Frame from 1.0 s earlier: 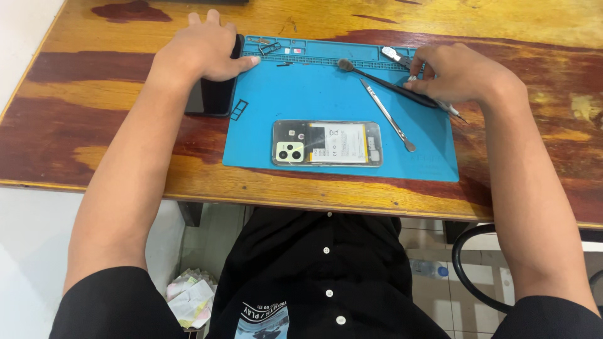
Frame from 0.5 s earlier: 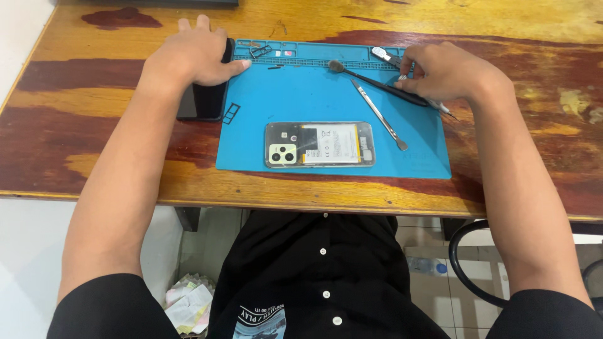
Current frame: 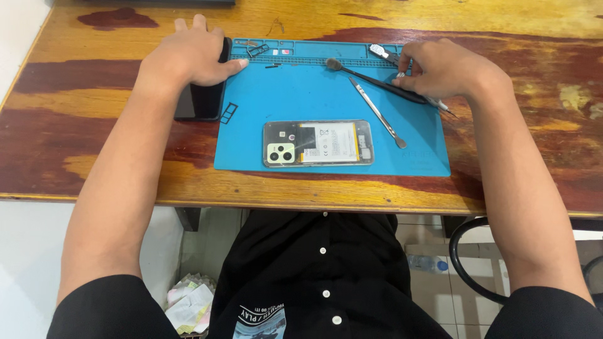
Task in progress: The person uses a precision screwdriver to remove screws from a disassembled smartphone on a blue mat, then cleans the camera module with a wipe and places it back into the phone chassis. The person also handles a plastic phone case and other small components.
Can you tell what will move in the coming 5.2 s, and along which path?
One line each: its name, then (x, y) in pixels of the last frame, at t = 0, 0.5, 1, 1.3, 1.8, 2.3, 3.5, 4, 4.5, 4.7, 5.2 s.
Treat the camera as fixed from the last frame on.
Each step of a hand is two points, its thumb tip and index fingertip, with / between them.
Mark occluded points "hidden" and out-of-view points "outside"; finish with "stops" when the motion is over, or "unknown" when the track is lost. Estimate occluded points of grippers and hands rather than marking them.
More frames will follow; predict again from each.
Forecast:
left hand: (241, 67)/(217, 41) (242, 67)/(218, 42) (249, 69)/(222, 41) (297, 140)/(307, 96) (292, 179)/(306, 124) (269, 176)/(315, 117) (306, 167)/(315, 129) (300, 167)/(334, 124) (308, 173)/(334, 126) (306, 177)/(334, 125) (296, 178)/(331, 122)
right hand: (398, 82)/(406, 65) (399, 83)/(406, 67) (375, 79)/(386, 47) (362, 168)/(358, 119) (364, 174)/(359, 122) (361, 175)/(354, 121) (365, 171)/(359, 121) (371, 171)/(363, 130) (368, 174)/(370, 130) (368, 173)/(372, 127) (352, 176)/(337, 106)

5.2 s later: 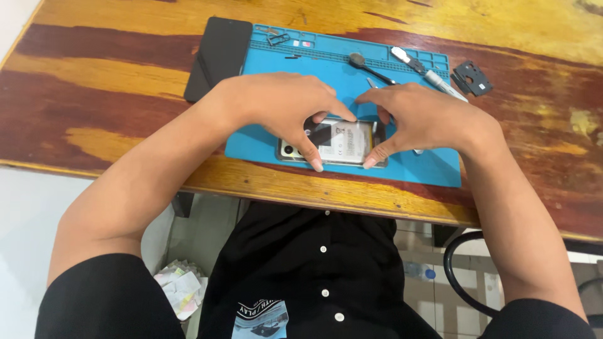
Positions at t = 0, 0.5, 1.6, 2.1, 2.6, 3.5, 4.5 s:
disassembled smartphone in clear case: (332, 142) (334, 143) (339, 131) (355, 75) (329, 59) (321, 62) (335, 61)
left hand: (312, 171)/(351, 118) (277, 153)/(288, 109) (302, 155)/(324, 113) (333, 72)/(338, 41) (346, 52)/(383, 28) (330, 57)/(354, 46) (312, 0)/(369, 48)
right hand: (367, 175)/(357, 103) (368, 175)/(360, 103) (375, 154)/(350, 124) (370, 99)/(369, 86) (347, 86)/(329, 92) (402, 52)/(415, 63) (409, 72)/(409, 68)

